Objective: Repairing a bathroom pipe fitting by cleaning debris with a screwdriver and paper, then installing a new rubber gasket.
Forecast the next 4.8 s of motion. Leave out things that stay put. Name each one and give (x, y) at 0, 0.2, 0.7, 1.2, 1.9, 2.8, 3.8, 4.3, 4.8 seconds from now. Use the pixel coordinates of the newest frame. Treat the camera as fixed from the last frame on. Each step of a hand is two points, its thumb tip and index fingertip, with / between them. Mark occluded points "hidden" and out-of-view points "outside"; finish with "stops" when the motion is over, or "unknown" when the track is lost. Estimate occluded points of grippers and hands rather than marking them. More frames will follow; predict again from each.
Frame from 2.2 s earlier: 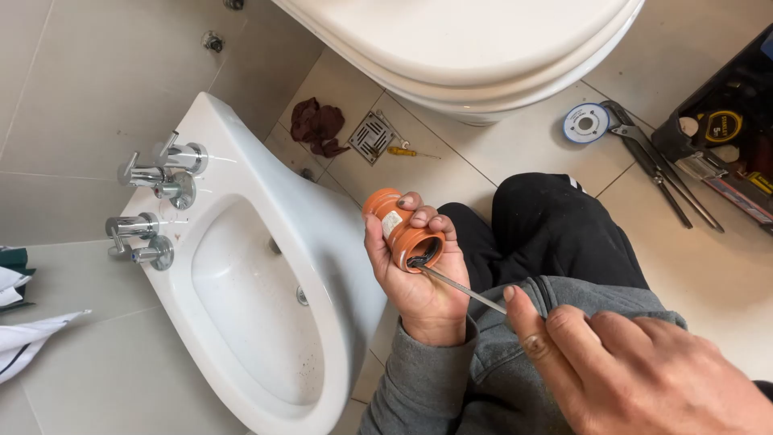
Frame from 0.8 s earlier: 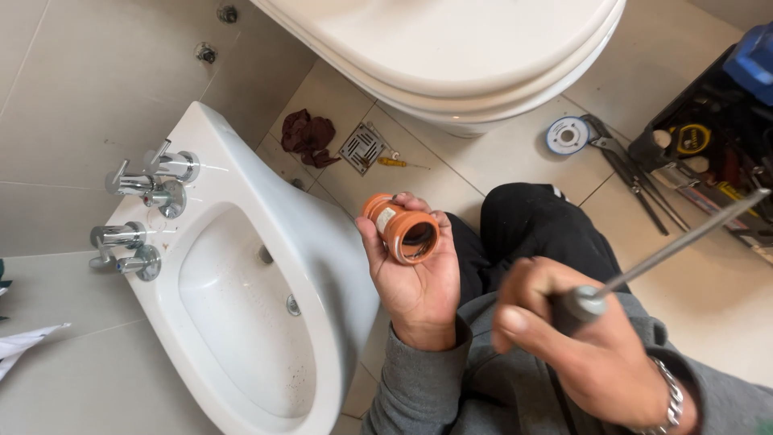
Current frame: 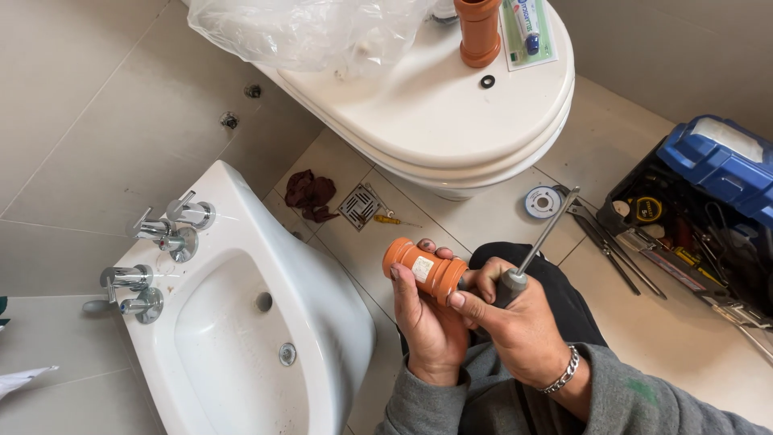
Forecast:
orange pipe coupling: (424, 269) (358, 266) (428, 306) (455, 311) (483, 333) (526, 385) (500, 366) (507, 329) (579, 311)
black-handled screwdriver: (523, 268) (581, 252) (635, 282) (615, 307) (600, 354) hidden (568, 385) (579, 363) (664, 348)
black rubber gasket: hidden (510, 272) (620, 296) (625, 303) (627, 293) stops
black rubber gasket: hidden hidden hidden (448, 295) (498, 337) hidden (503, 369) (509, 331) (617, 307)
left hand: (389, 270)/(411, 245) (323, 267)/(347, 246) (418, 288)/(437, 257) (472, 324)/(458, 278) (519, 333)/(490, 305) (544, 388)/(533, 361) (535, 365)/(508, 332) (548, 338)/(520, 301) (603, 326)/(590, 286)
right hand: (456, 299)/(488, 300) (521, 286)/(553, 292) (617, 300)/(622, 299) (623, 323)/(623, 302) (655, 385)/(605, 347) (631, 423)/(615, 396) outside/(571, 380) (591, 391)/(579, 357) (663, 374)/(668, 344)

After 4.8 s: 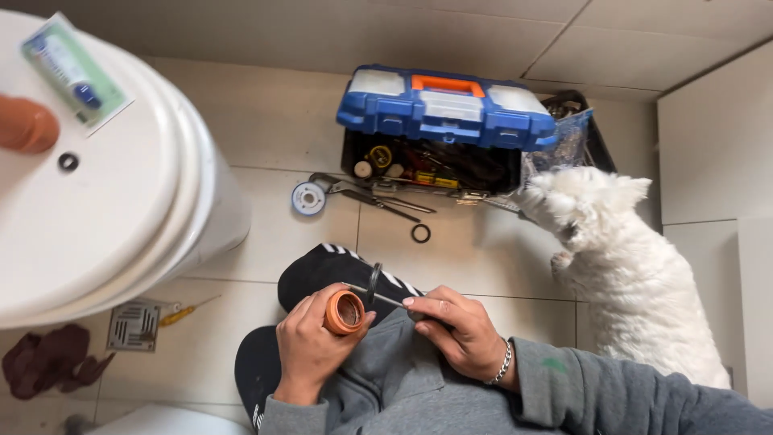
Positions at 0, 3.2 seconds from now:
orange pipe coupling: (342, 312) (366, 86)
black-handled screwdriver: (407, 306) (366, 121)
black rubber gasket: (373, 285) (507, 192)
left hand: (367, 311)/(339, 284) (378, 108)/(380, 98)
right hand: (419, 326)/(405, 304) outside

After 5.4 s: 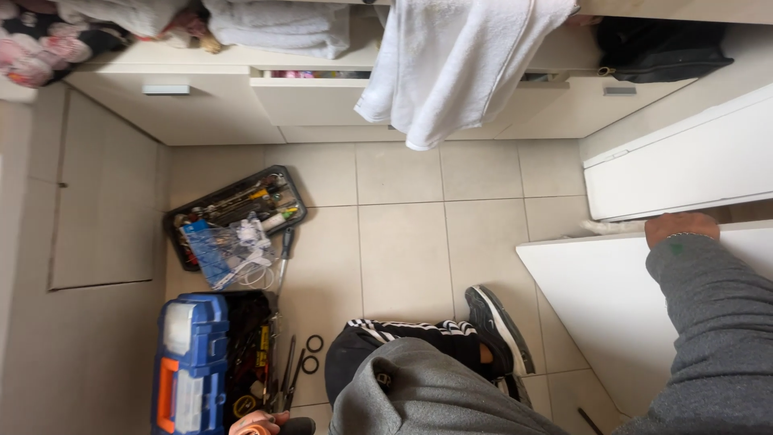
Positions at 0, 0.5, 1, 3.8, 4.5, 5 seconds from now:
black-handled screwdriver: hidden (259, 433) outside hidden outside outside
toilet paper roll: hidden hidden hidden (174, 311) outside outside

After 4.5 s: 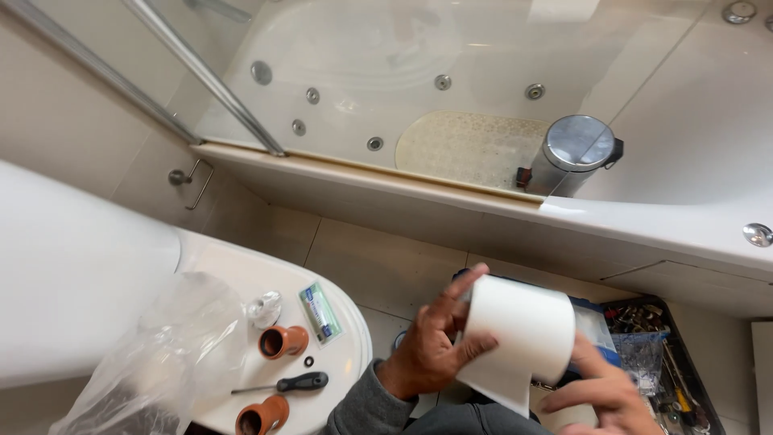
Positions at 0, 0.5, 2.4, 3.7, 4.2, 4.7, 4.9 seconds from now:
orange pipe coupling: (262, 417) (262, 417) (262, 417) (103, 425) outside outside outside
toilet paper roll: (519, 329) (461, 269) hidden hidden hidden hidden hidden
wad of toilet paper: hidden (542, 349) (579, 362) (283, 381) outside outside outside
left hand: (490, 340)/(478, 267) (399, 325)/(408, 245) (567, 341)/(560, 340) (231, 402)/(241, 383) outside outside outside
right hand: (566, 427)/(541, 403) (547, 353)/(504, 337) (573, 389)/(591, 338) (304, 394)/(279, 378) outside outside outside

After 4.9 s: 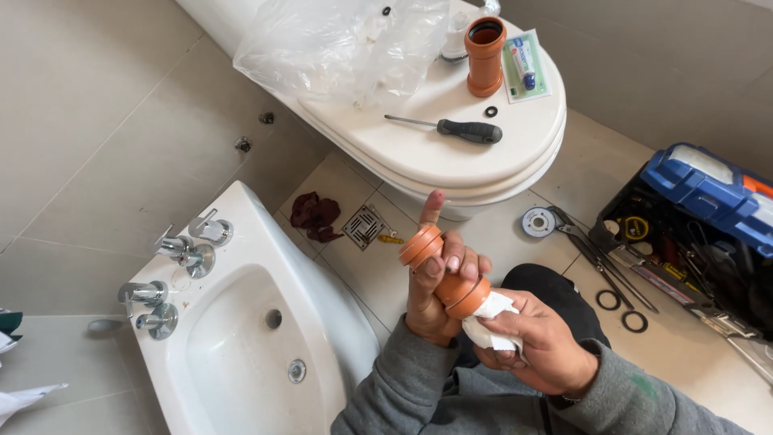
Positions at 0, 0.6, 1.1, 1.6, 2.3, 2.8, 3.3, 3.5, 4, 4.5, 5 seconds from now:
orange pipe coupling: (444, 272) (443, 272) (445, 268) (442, 263) (453, 264) (439, 260) (420, 239) (429, 241) (447, 241) (451, 244) (453, 240)
wad of toilet paper: (493, 324) (489, 319) (487, 314) (488, 310) (482, 300) (491, 306) (525, 300) (524, 279) (501, 255) (498, 282) (484, 272)
left hand: (435, 261)/(441, 199) (448, 261)/(445, 207) (439, 256)/(433, 198) (436, 255)/(431, 194) (460, 245)/(448, 219) (405, 247)/(443, 191) (368, 228)/(412, 219) (380, 233)/(412, 219) (424, 227)/(440, 216) (423, 227)/(451, 212) (421, 214)/(451, 209)
right hand: (485, 319)/(473, 323) (486, 312)/(479, 317) (481, 309)/(477, 322) (480, 303)/(471, 312) (480, 301)/(469, 284) (510, 296)/(502, 311) (533, 327)/(521, 297) (530, 299)/(537, 269) (501, 270)/(487, 239) (486, 300)/(481, 277) (500, 286)/(488, 264)

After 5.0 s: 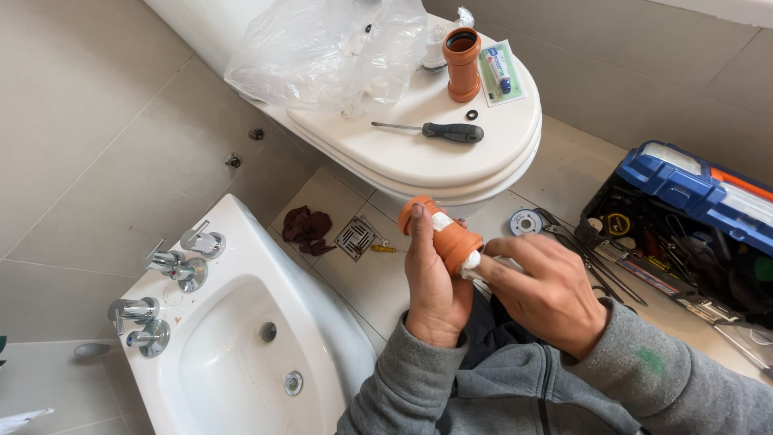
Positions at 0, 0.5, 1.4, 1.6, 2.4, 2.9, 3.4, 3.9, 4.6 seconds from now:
orange pipe coupling: (441, 236) (449, 232) (443, 285) (454, 280) (466, 283) (463, 271) (461, 255) (443, 249) (443, 251)
wad of toilet paper: (472, 265) (488, 273) (549, 261) (506, 270) (505, 307) (497, 295) (494, 291) (477, 287) (482, 293)
left hand: (409, 213)/(437, 208) (438, 230)/(446, 190) (470, 303)/(459, 250) (472, 302)/(456, 253) (470, 269)/(474, 260) (474, 263)/(475, 251) (459, 277)/(467, 240) (441, 225)/(438, 209) (435, 233)/(435, 192)
right hand: (488, 277)/(475, 256) (493, 261)/(479, 247) (585, 266)/(574, 259) (538, 290)/(533, 276) (499, 301)/(481, 310) (485, 307)/(475, 293) (484, 296)/(470, 279) (473, 297)/(462, 291) (477, 289)/(459, 303)

